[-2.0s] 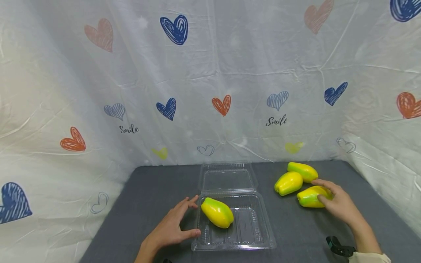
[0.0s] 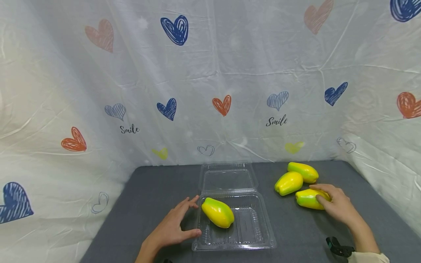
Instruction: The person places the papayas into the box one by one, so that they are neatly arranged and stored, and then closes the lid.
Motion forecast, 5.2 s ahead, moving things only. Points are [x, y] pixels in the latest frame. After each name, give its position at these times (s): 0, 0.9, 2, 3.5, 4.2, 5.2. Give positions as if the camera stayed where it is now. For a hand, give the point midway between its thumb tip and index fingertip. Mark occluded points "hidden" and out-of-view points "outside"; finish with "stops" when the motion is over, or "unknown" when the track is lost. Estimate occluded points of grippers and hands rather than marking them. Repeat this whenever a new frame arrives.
right hand: [312, 192] [308, 199] [305, 201] stops

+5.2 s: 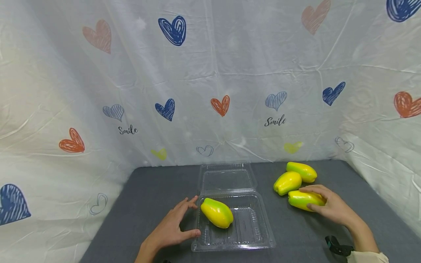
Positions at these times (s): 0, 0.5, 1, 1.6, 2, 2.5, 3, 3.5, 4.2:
yellow-green papaya: [306, 201] [306, 200] [303, 200] [299, 198] [294, 197] [290, 196] [284, 197] [278, 199] [265, 204]
right hand: [301, 199] [300, 198] [298, 198] [295, 196] [291, 196] [287, 196] [281, 197] [275, 198] [262, 202]

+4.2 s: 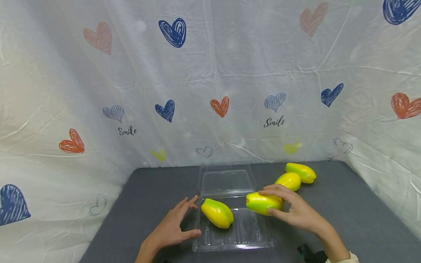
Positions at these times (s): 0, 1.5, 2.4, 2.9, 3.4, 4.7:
yellow-green papaya: [264, 204] [249, 205] [231, 222] [226, 226] [221, 227] [220, 229]
right hand: [262, 202] [246, 205] [229, 219] [223, 223] [219, 223] [218, 228]

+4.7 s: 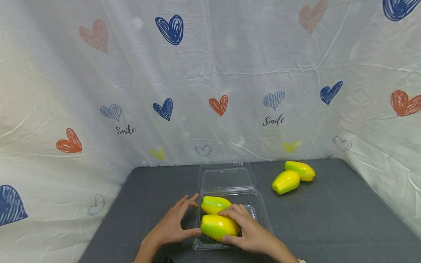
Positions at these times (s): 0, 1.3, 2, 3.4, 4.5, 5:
right hand: [217, 227] [215, 228] [217, 226] [233, 212] [246, 199] [251, 196]

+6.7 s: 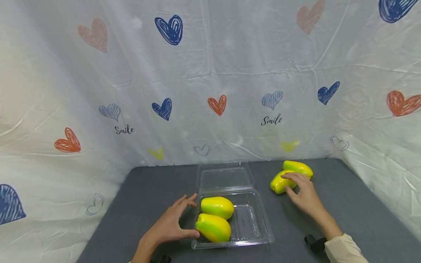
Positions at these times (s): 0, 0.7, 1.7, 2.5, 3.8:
right hand: [283, 183] [290, 177] [288, 178] [289, 184] [287, 188]

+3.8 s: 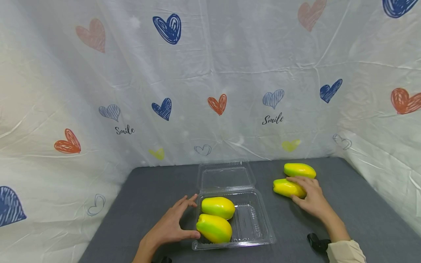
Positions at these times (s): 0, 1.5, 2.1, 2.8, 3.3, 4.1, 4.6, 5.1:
yellow-green papaya: [289, 188] [284, 183] [280, 184] [268, 188] [264, 190] [256, 194] [253, 195] [249, 198]
right hand: [289, 188] [283, 184] [278, 184] [267, 188] [263, 190] [256, 194] [253, 195] [248, 198]

